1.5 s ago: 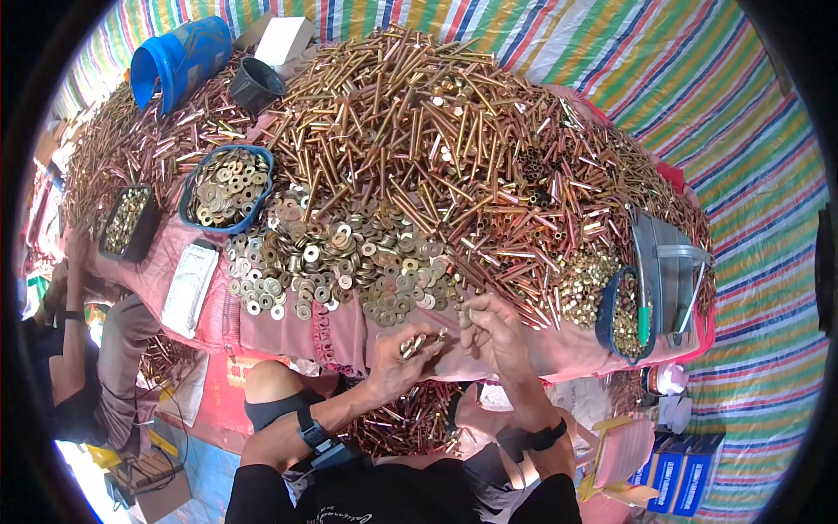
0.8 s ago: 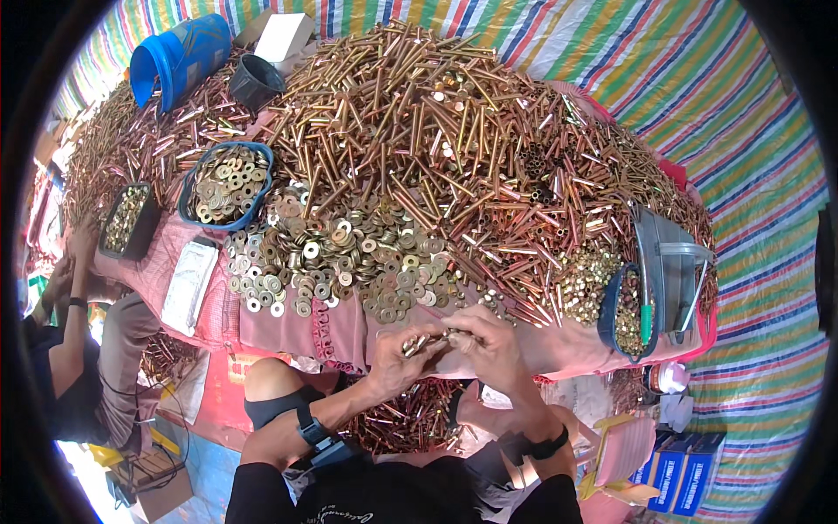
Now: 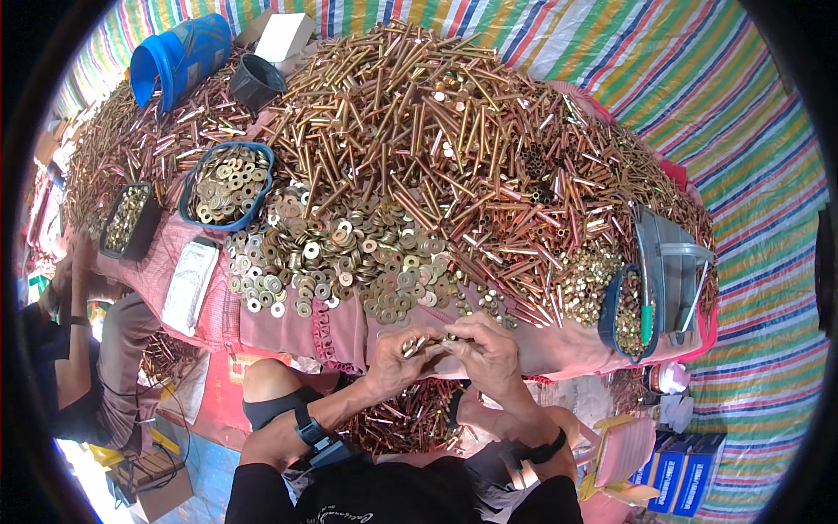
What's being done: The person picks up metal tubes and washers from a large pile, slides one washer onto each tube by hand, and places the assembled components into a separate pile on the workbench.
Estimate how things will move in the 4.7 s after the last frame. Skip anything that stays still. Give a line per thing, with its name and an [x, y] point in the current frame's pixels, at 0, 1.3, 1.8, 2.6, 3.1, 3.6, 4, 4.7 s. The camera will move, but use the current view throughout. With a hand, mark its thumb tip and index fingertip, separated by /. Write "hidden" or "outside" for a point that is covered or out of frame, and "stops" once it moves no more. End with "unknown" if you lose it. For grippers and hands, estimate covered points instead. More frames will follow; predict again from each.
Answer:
bunch of metal bolts: [418, 347] [415, 348] [413, 347] [407, 334] [412, 336] stops
copper-colored metal tube: hidden hidden hidden hidden hidden hidden [466, 269] [461, 311]
flat metal washer: hidden hidden hidden hidden [458, 320] [431, 330] [433, 331] hidden
left hand: [440, 348]/[441, 336] [435, 352]/[441, 339] [437, 349]/[439, 339] [423, 333]/[431, 316] [426, 339]/[438, 325] [436, 339]/[437, 325] [431, 342]/[440, 328] [439, 341]/[440, 327]
right hand: [445, 345]/[449, 330] [437, 353]/[452, 337] [447, 345]/[458, 333] [448, 308]/[453, 300] [460, 306]/[457, 310] [457, 304]/[463, 298] [467, 281]/[477, 271] [459, 319]/[484, 273]

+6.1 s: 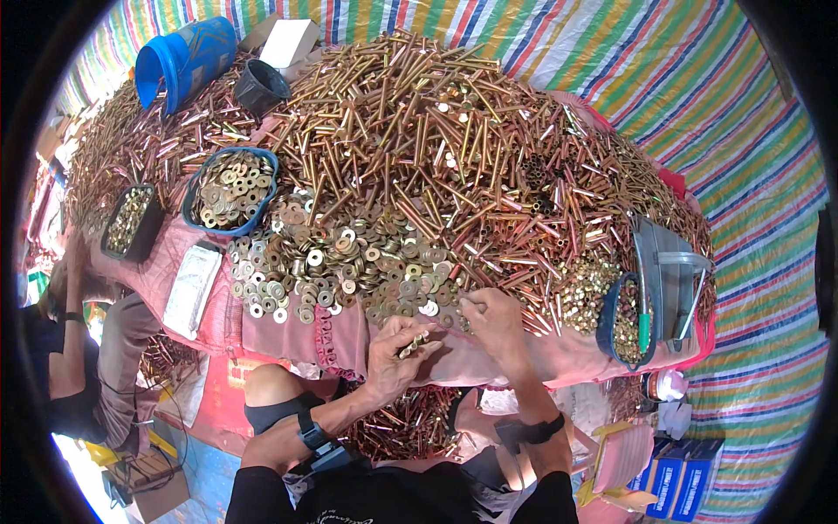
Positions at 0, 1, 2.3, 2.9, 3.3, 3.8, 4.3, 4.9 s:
flat metal washer: hidden hidden hidden [446, 321] [447, 322] [436, 336] stops
left hand: [434, 348]/[436, 325] [433, 352]/[436, 339] [434, 362]/[431, 352] [425, 349]/[432, 335] [431, 345]/[435, 332] stops
right hand: [462, 301]/[468, 295] [447, 342]/[447, 326] [426, 362]/[443, 342] [448, 356]/[451, 349] [451, 324]/[453, 317] [449, 331]/[445, 339] [467, 303]/[472, 302] [472, 284]/[475, 281]

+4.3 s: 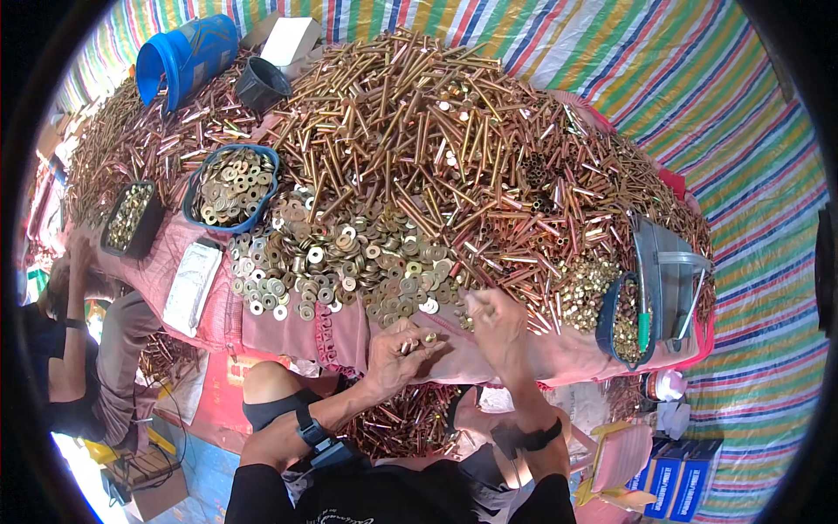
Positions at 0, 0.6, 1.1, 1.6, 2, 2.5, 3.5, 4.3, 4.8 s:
copper-colored metal tube: hidden [479, 276] [452, 320] hidden hidden hidden hidden hidden hidden
left hand: [433, 349]/[439, 334] [434, 348]/[438, 332] [435, 348]/[438, 327] [429, 346]/[426, 334] [426, 344]/[420, 334] [420, 343]/[426, 318] [418, 343]/[429, 322] [415, 348]/[427, 327] [418, 346]/[428, 331]
right hand: [467, 301]/[472, 300] [472, 281]/[475, 279] [443, 331]/[463, 291] [456, 324]/[458, 311] [459, 308]/[466, 298] [464, 309]/[462, 297] [445, 330]/[440, 310] [431, 342]/[437, 328] [426, 347]/[442, 336]

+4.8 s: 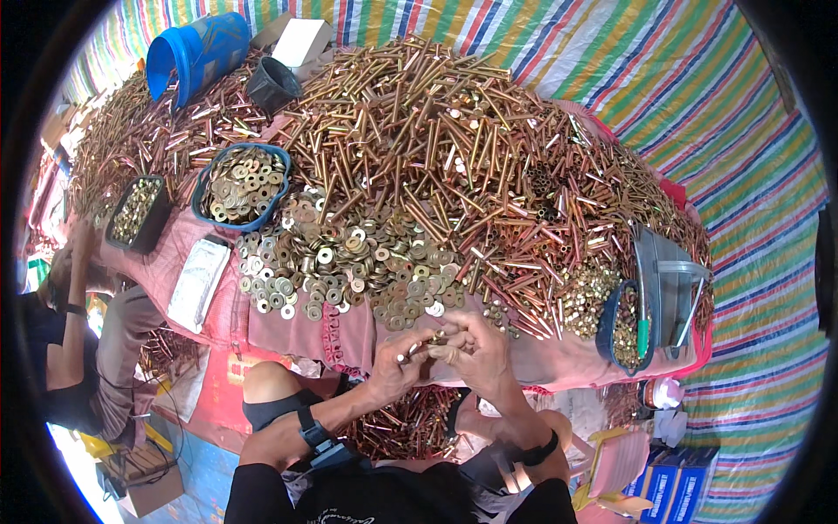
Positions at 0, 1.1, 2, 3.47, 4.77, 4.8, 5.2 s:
bunch of metal bolts: [412, 350] [411, 331] [419, 345] [418, 352] [423, 340] stops
copper-colored metal tube: hidden hidden hidden hidden [441, 326] [442, 326] [470, 308]
left hand: [424, 349]/[434, 333] [433, 328]/[429, 305] [437, 338]/[443, 323] stops
right hand: [432, 349]/[448, 339] [453, 350]/[455, 346] [460, 327]/[456, 332] [442, 336]/[447, 326] [454, 337]/[461, 313] [452, 340]/[459, 314] [467, 318]/[498, 273]

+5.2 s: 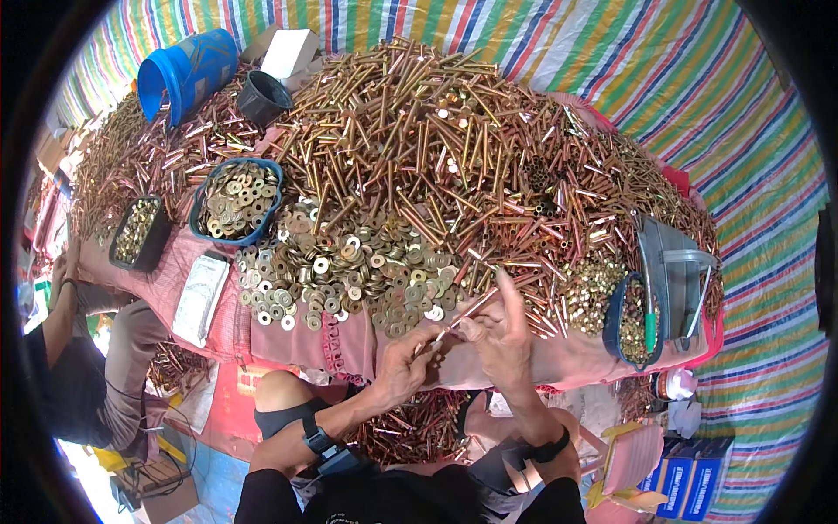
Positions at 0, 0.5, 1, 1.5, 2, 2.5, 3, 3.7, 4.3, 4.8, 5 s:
bunch of metal bolts: [423, 347] [418, 354] [420, 351] [421, 350] [421, 355] [419, 354] [420, 354] [406, 338] [414, 348] [419, 347] [422, 348]
flat metal washer: hidden hidden hidden hidden hidden hidden hidden hidden hidden [459, 321] [445, 331]
left hand: [434, 346]/[442, 331] [436, 353]/[442, 330] [437, 347]/[442, 323] [429, 349]/[440, 321] [433, 355]/[444, 331] [435, 356]/[442, 339] [438, 357]/[442, 342] [423, 331]/[423, 315] [429, 347]/[432, 340] [435, 346]/[440, 336] [435, 348]/[441, 338]
right hand: [465, 321]/[496, 274] [443, 345]/[442, 326] [466, 305]/[463, 294] [467, 318]/[457, 309] [446, 343]/[441, 328] [435, 353]/[444, 338] [434, 355]/[450, 340] [458, 343]/[464, 339] [447, 312]/[458, 299] [453, 304]/[462, 308] [449, 319]/[451, 334]

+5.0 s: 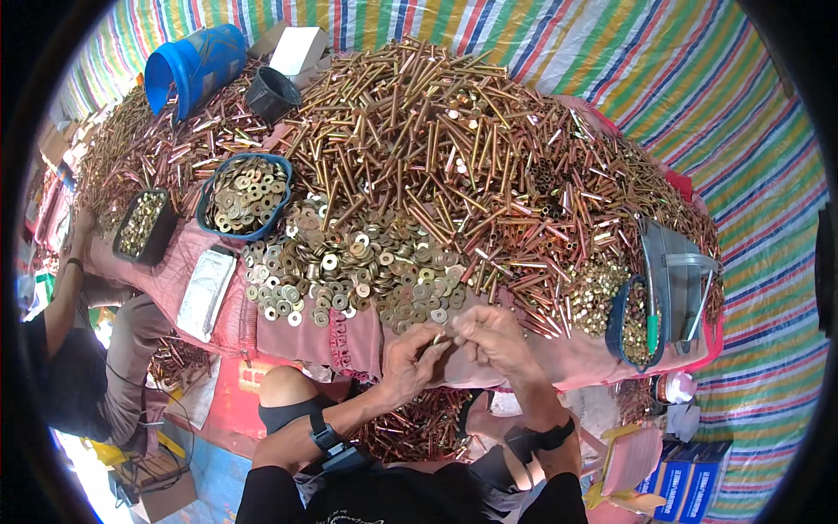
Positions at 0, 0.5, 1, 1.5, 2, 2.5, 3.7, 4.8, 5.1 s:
copper-colored metal tube: hidden hidden [502, 273] [479, 322] [456, 327] hidden hidden hidden hidden
left hand: [441, 346]/[448, 336] [438, 350]/[445, 333] [436, 342]/[440, 318] [442, 344]/[445, 325] [442, 349]/[448, 327] [437, 356]/[439, 335] [441, 349]/[442, 334] [437, 354]/[439, 340] [431, 358]/[437, 343]
right hand: [456, 317]/[457, 332] [470, 306]/[481, 301] [509, 281]/[519, 272] [501, 299]/[498, 297] [462, 316]/[474, 305] [438, 343]/[435, 328] [453, 337]/[443, 324] [434, 350]/[443, 332] [429, 356]/[449, 344]

